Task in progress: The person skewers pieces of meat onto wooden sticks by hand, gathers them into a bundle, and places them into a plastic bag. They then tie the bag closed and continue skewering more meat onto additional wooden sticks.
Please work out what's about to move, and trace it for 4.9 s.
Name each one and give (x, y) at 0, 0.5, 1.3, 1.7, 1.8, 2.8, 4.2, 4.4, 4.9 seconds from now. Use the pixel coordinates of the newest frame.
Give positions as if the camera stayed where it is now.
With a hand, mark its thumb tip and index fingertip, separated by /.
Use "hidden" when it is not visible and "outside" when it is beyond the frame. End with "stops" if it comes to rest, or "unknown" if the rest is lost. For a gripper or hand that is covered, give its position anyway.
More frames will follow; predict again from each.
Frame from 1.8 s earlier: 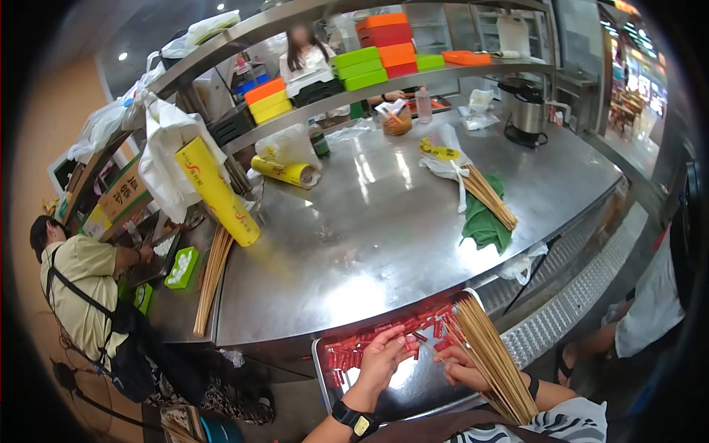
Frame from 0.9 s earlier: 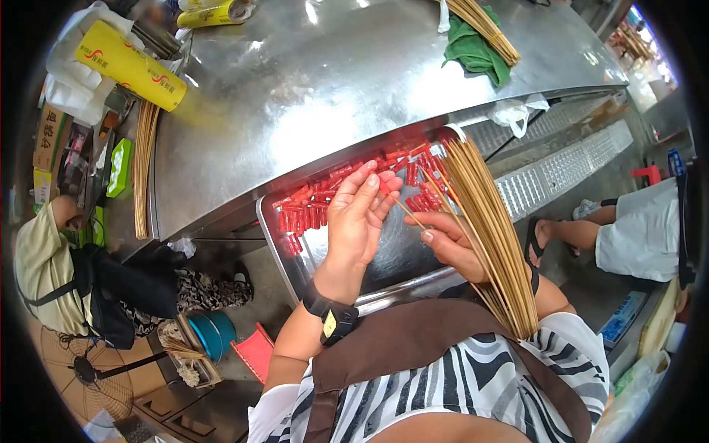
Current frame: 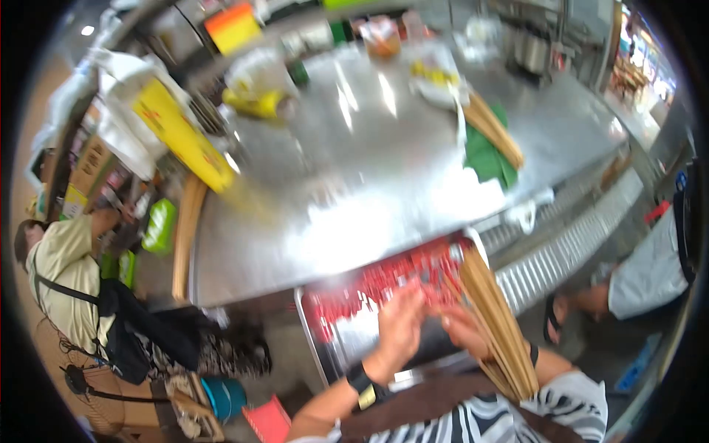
small red sausage piece: hidden hidden hidden hidden hidden (413, 280) (416, 289) (417, 289) (425, 293)
left hand: (417, 296)/(418, 282) (416, 297)/(419, 287) (436, 290)/(442, 290) (429, 290)/(438, 282) (426, 292)/(435, 285) (410, 300)/(409, 293) (406, 283)/(409, 270) (407, 283)/(410, 270) (416, 291)/(418, 278)
right hand: (444, 324)/(430, 312) (445, 324)/(435, 307) (432, 350)/(422, 341) (434, 347)/(425, 337) (439, 338)/(429, 333) (449, 313)/(440, 311) (445, 326)/(434, 313) stops

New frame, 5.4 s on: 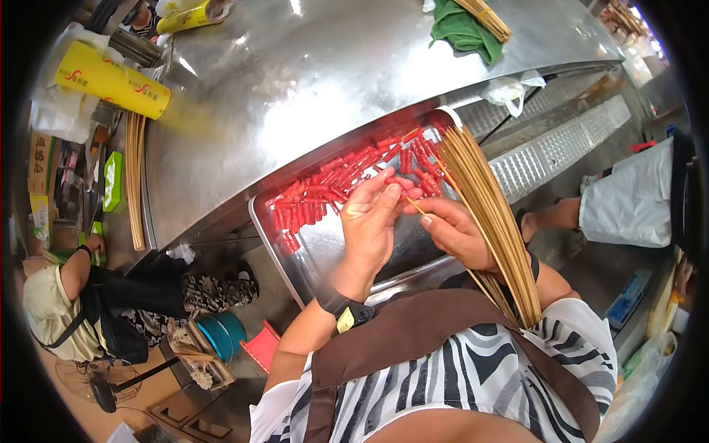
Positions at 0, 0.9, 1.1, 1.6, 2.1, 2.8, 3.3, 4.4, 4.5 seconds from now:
bundle of wooden skewers: (496, 224) (471, 225) (479, 239) (483, 244) (522, 235) (519, 218) (519, 218) (511, 226) (508, 225)
wooden skewer: hidden hidden hidden hidden (488, 279) (468, 245) (464, 255) (469, 249) (468, 249)
small red sausage piece: hidden hidden hidden hidden hidden hidden (387, 173) (408, 183) (409, 183)
left hand: (391, 190)/(392, 171) (420, 169)/(418, 155) (471, 184)/(475, 174) (448, 198)/(448, 191) (431, 197)/(421, 190) (390, 194)/(390, 189) (386, 193)/(388, 182) (399, 186)/(402, 168) (399, 185)/(403, 169)
right hand: (425, 220)/(407, 210) (413, 239)/(412, 240) (418, 258)/(414, 258) (426, 243)/(417, 242) (458, 225)/(447, 235) (448, 229)/(430, 211) (438, 234)/(433, 225) (440, 225)/(420, 216) (439, 223)/(420, 214)

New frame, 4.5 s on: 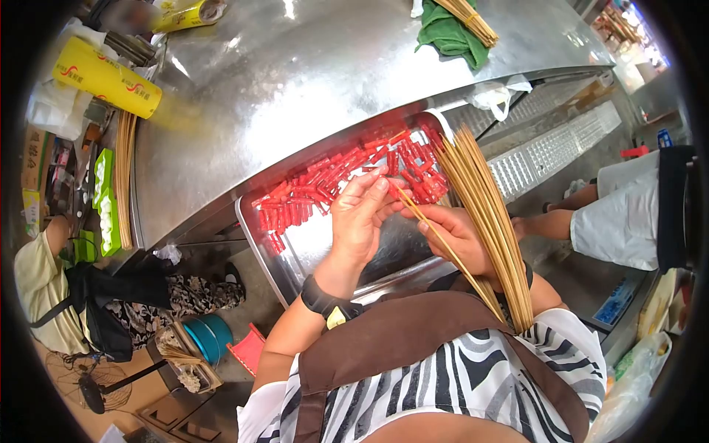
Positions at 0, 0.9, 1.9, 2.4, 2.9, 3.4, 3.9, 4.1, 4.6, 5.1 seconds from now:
bundle of wooden skewers: (491, 225) (481, 232) (483, 220) (508, 216) (495, 220) (486, 226) stops
wooden skewer: hidden (435, 249) (454, 252) (467, 241) (450, 248) (440, 252) (440, 249) (440, 248) (442, 253) hidden
small red sausage piece: hidden hidden hidden (374, 212) (374, 201) (378, 186) (383, 190) (389, 194) (394, 201) hidden
left hand: (381, 185)/(386, 170) (392, 194)/(394, 188) (398, 183)/(398, 178) (375, 192)/(371, 184) (375, 198)/(373, 186) (364, 179)/(372, 168) (373, 185)/(375, 174) (379, 189)/(381, 177) (382, 196)/(385, 186) (404, 178)/(404, 166)
right hand: (421, 223)/(402, 214) (463, 208)/(455, 196) (419, 225)/(401, 230) (443, 208)/(431, 219) (425, 220)/(410, 226) (414, 231)/(395, 224) (415, 226)/(394, 219) (414, 224)/(393, 217) (414, 227)/(397, 222) (409, 253)/(394, 252)

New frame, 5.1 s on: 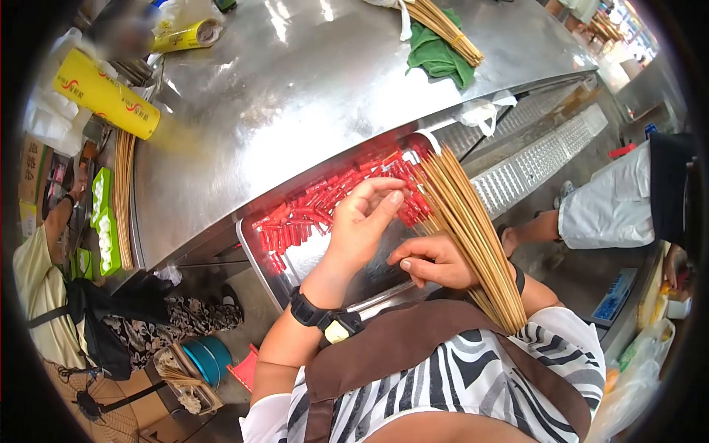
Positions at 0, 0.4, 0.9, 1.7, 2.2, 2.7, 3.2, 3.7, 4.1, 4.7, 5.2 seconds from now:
bundle of wooden skewers: (473, 238) (495, 232) (498, 226) (485, 233) (483, 233) (481, 235) (484, 232) (482, 236) (504, 236) (523, 220) (504, 221)
wooden skewer: hidden hidden hidden hidden hidden hidden hidden hidden (466, 271) (484, 249) (462, 245)
small red sausage piece: hidden hidden (389, 178) (385, 197) (390, 201) (399, 209) (402, 210) hidden hidden hidden hidden
left hand: (399, 196)/(398, 185) (397, 201)/(399, 201) (402, 210)/(407, 196) (372, 193)/(378, 179) (379, 196)/(382, 180) (392, 210)/(392, 190) (394, 208)/(398, 196) (404, 184)/(404, 174) (397, 192)/(397, 189) (430, 208)/(436, 189) (395, 196)/(397, 186)
right hand: (407, 265)/(393, 266) (429, 231)/(413, 238) (436, 224)/(422, 225) (422, 238)/(404, 232) (419, 237)/(400, 230) (422, 235)/(402, 229) (423, 237)/(414, 220) (417, 252)/(402, 253) (442, 225)/(420, 227) (466, 221)/(456, 217) (446, 227)/(439, 223)

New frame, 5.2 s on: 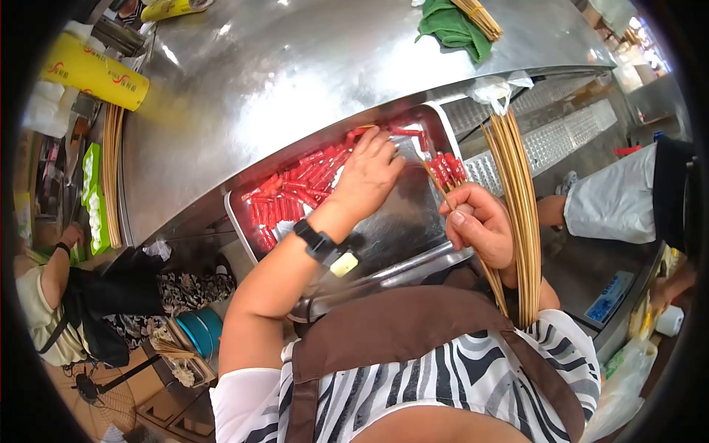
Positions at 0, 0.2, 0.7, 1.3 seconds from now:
bundle of wooden skewers: (518, 216) (510, 218) (509, 226) (493, 228)
wooden skewer: (470, 238) (458, 238) (458, 246) (444, 252)
left hand: (397, 172)/(400, 161) (377, 189)/(378, 180) (371, 190)/(370, 182) (359, 159)/(368, 151)
right hand: (454, 215)/(446, 210) (442, 220)/(432, 217) (438, 226)/(430, 223) (421, 233)/(402, 213)

